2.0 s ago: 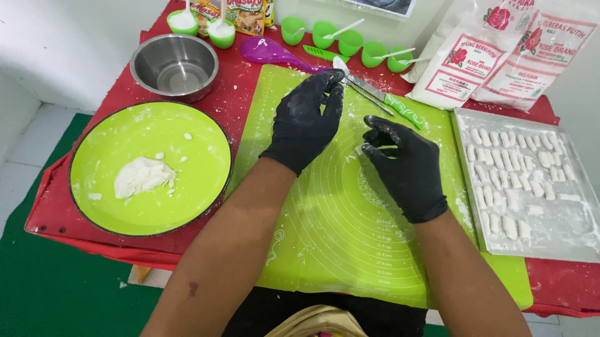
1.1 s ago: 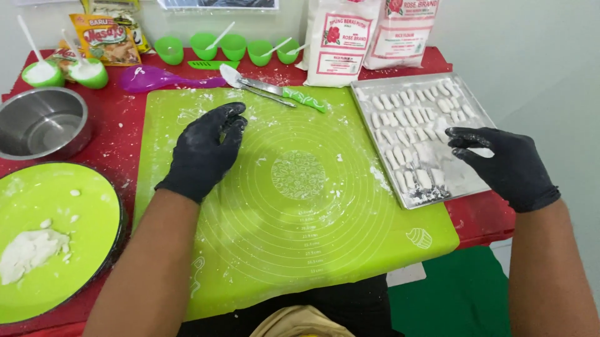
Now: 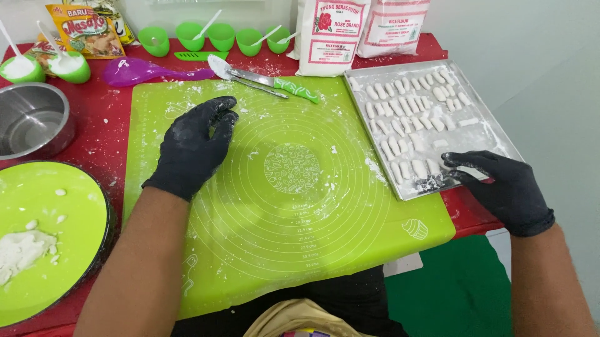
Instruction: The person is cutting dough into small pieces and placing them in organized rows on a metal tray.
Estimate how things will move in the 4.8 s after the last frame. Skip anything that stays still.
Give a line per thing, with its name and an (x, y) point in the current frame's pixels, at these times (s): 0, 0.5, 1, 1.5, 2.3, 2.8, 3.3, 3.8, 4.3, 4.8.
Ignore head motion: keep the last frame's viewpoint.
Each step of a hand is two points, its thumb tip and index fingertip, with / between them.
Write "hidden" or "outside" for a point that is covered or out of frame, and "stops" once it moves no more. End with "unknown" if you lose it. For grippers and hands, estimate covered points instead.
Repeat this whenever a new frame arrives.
left hand: (229, 119)/(230, 103) (228, 119)/(230, 103) (228, 119)/(231, 105) (227, 117)/(232, 103) (258, 121)/(254, 98) (260, 127)/(242, 135) (233, 102)/(223, 110) (206, 98)/(221, 100) (220, 110)/(228, 93) (221, 110)/(229, 95)
right hand: (456, 179)/(452, 159) (457, 178)/(454, 158) (465, 178)/(459, 161) (535, 125)/(521, 117) (192, 202)/(193, 127) (194, 195)/(190, 121) (203, 181)/(194, 107) (343, 65)/(345, 58) (438, 143)/(445, 140) (435, 144)/(448, 145)

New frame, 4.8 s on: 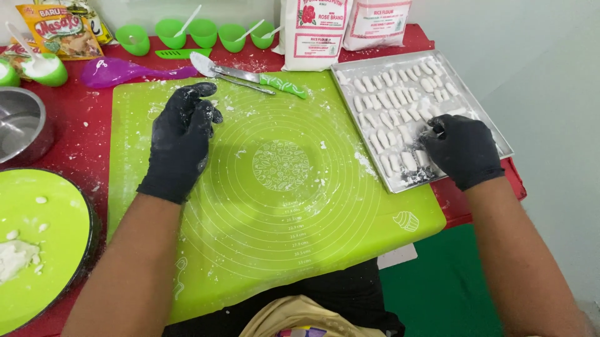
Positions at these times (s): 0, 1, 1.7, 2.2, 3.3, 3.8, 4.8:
right hand: (425, 135)/(437, 136) (430, 136)/(438, 135) (432, 132)/(436, 121) (444, 127)/(443, 115) (433, 134)/(442, 122) (449, 125)/(446, 114) (443, 121)/(432, 108)

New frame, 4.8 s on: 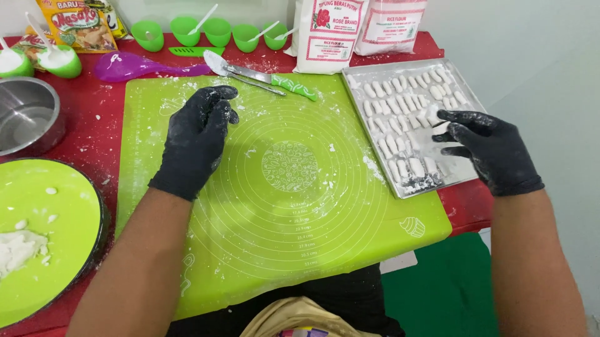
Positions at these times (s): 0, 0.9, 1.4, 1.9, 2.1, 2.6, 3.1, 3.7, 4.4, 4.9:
crumbly white dough piece: hidden (433, 143) (434, 145) hidden hidden hidden (433, 150) (446, 127) (115, 114) (12, 218)
right hand: (452, 129)/(442, 115) (443, 151)/(441, 137) (446, 151)/(442, 140) (456, 155)/(448, 143) (457, 146)/(459, 130) (462, 147)/(453, 131) (448, 155)/(433, 150) (452, 125)/(444, 118) (125, 116)/(113, 105) (72, 131)/(21, 119)

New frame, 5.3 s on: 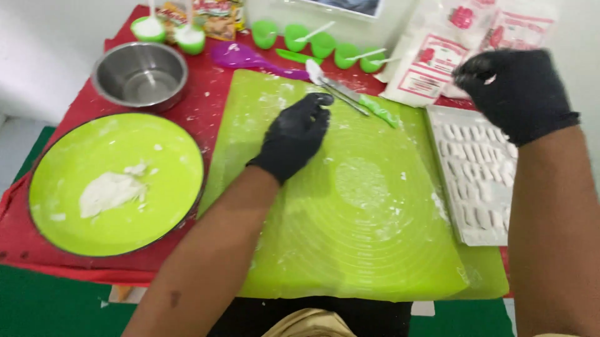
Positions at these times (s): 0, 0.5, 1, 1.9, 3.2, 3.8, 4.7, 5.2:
small white dough stick: (459, 126) (459, 126) (459, 126) (459, 126) (453, 124) (453, 120) (452, 115) (452, 115)
left hand: (325, 114)/(330, 101) (331, 111)/(338, 101) (333, 112)/(339, 100) (336, 115)/(342, 104) stops
right hand: (458, 77)/(460, 72) (443, 123)/(441, 99) (443, 115)/(442, 101) (490, 122)/(488, 107) (464, 127)/(458, 108) (463, 125)/(459, 105) (475, 133)/(471, 107) (471, 133)/(468, 109)

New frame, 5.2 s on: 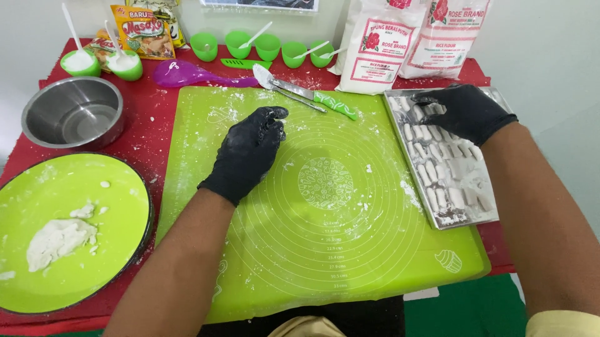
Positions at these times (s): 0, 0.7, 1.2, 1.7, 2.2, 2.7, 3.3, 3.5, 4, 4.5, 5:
square metal tray: (471, 154) (471, 154) (471, 154) (471, 154) (471, 154) (471, 154) (471, 154) (467, 155) (477, 156) (426, 209) (364, 228)
small white dough stick: hidden hidden (428, 113) (427, 110) (422, 102) (301, 157) stops
left hand: (277, 126)/(284, 113) (277, 125)/(284, 114) (277, 126)/(284, 115) (277, 126)/(284, 115) (278, 126)/(283, 114) (278, 127)/(285, 116) (285, 134)/(291, 119) (286, 134)/(291, 121) (280, 130)/(286, 118) (280, 128)/(288, 122) (266, 139)/(262, 151)
right hand: (423, 120)/(418, 97) (423, 113)/(418, 91) (434, 121)/(431, 93) (426, 111)/(425, 96) (429, 109)/(424, 89) (451, 118)/(441, 94) (522, 130)/(525, 117) (531, 154)/(531, 153) (554, 160)/(554, 174) (519, 192)/(523, 213) (450, 216)/(452, 212)

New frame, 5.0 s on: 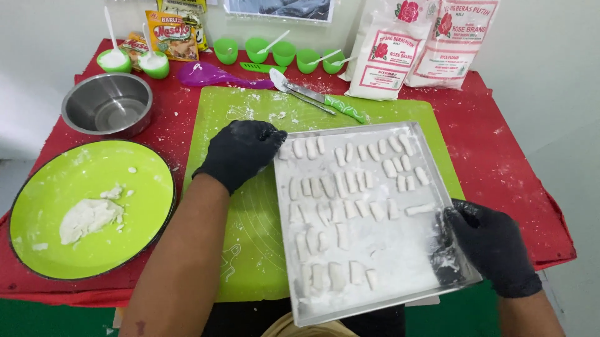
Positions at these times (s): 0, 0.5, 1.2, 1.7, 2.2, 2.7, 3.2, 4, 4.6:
small white dough stick: (339, 156) (339, 156) (332, 162) (330, 161) (329, 159) (325, 153) stops
left hand: (282, 133)/(277, 145) (281, 136)/(270, 138) stops
right hand: (451, 213)/(453, 210) (425, 189)/(427, 175) (339, 171)/(331, 150) (333, 170)/(326, 151) (333, 167)/(324, 148) (333, 157)/(326, 141) (350, 165)/(345, 139) (343, 165)/(338, 142) (347, 164)/(338, 140)

